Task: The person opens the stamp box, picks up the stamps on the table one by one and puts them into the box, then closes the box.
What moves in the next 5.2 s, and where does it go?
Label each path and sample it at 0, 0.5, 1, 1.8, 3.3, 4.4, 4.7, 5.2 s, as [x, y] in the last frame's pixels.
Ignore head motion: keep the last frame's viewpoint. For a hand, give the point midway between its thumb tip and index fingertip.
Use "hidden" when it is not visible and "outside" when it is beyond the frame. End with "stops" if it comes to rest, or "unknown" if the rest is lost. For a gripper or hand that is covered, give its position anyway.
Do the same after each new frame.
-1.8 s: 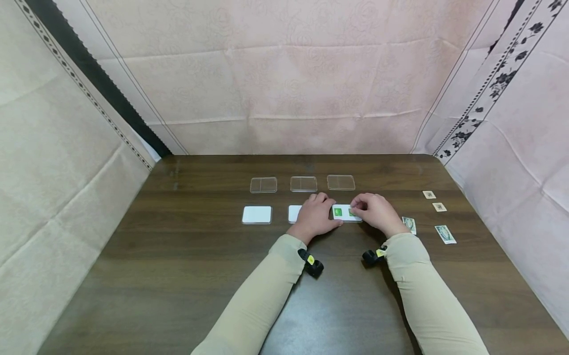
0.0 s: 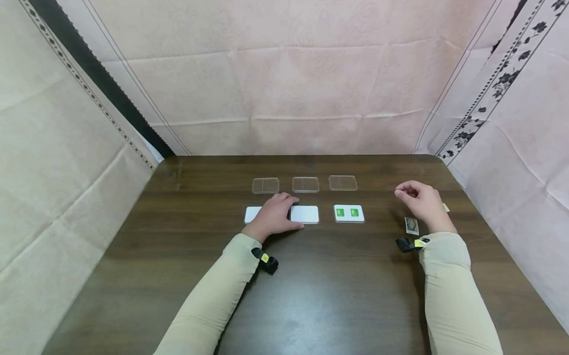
small beige stamp: [431, 195] [431, 195] [431, 195] [432, 195] [417, 184] [358, 188] [344, 191] [319, 199]
right hand: [395, 190] [431, 188] [437, 187] [431, 194] [418, 179] [359, 186] [344, 188] [319, 196]

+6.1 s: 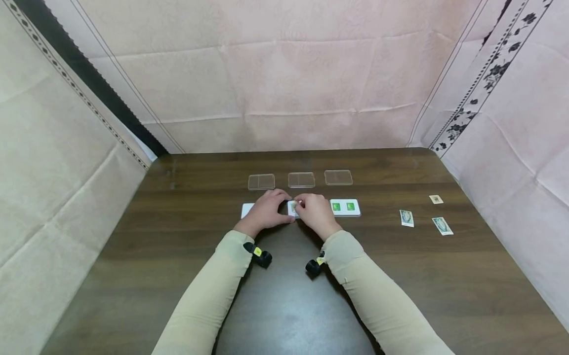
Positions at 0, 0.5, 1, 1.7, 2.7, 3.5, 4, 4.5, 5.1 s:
right hand: [293, 202] [292, 203] [292, 203] [291, 200] [357, 176] [442, 190] [435, 195] stops

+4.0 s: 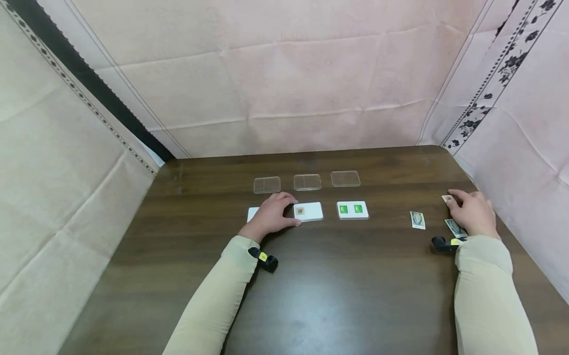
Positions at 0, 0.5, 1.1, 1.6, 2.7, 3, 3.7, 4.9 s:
small beige stamp: [448, 199] [449, 199] [447, 197] [446, 197] [448, 201] [445, 198] [400, 189] [327, 201]
right hand: [448, 195] [449, 198] [448, 197] [446, 197] [451, 195] [449, 192] [401, 184] [326, 198]

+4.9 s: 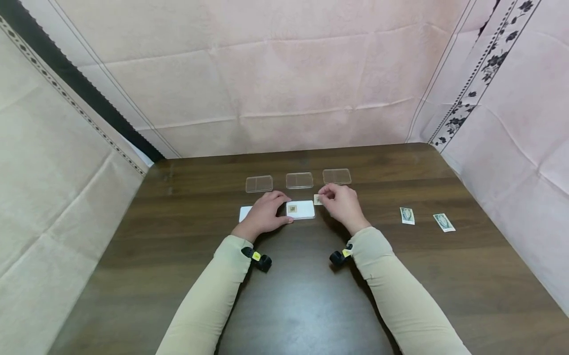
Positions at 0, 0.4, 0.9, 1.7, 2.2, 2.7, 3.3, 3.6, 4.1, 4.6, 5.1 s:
small beige stamp: [318, 199] [308, 207] stops
left hand: [290, 209] [290, 210] [290, 209] [290, 209] [290, 209] [287, 209] [252, 211] [246, 214] stops
right hand: [318, 195] [307, 203] [305, 205] [305, 205] [305, 204] [341, 191] [398, 202] [403, 208] stops

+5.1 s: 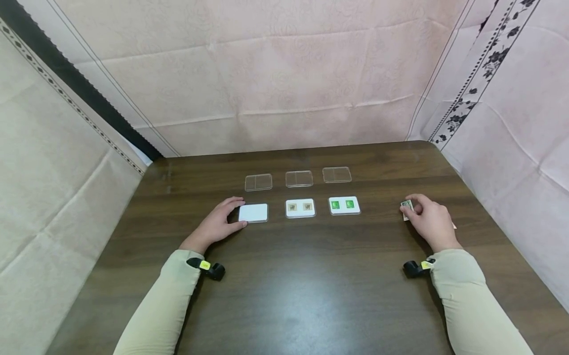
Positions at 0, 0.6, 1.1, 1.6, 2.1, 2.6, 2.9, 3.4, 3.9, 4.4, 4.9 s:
large gray-green stamp: [407, 209] [393, 204] [376, 199] [364, 191] [345, 189] [312, 192] [294, 195] [265, 203] [257, 205] [252, 210] [248, 210]
right hand: [403, 203] [395, 195] [378, 189] [366, 186] [348, 188] [314, 191] [295, 194] [267, 201] [257, 202] [251, 206] [248, 205]

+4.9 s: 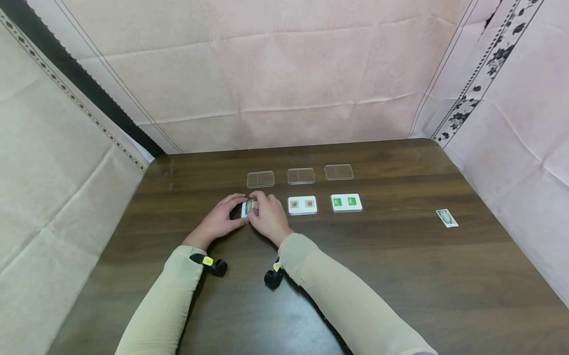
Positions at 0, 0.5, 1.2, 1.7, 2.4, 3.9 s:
right hand: [250, 202] [247, 207] [246, 208] [246, 209] [247, 205] [437, 198]

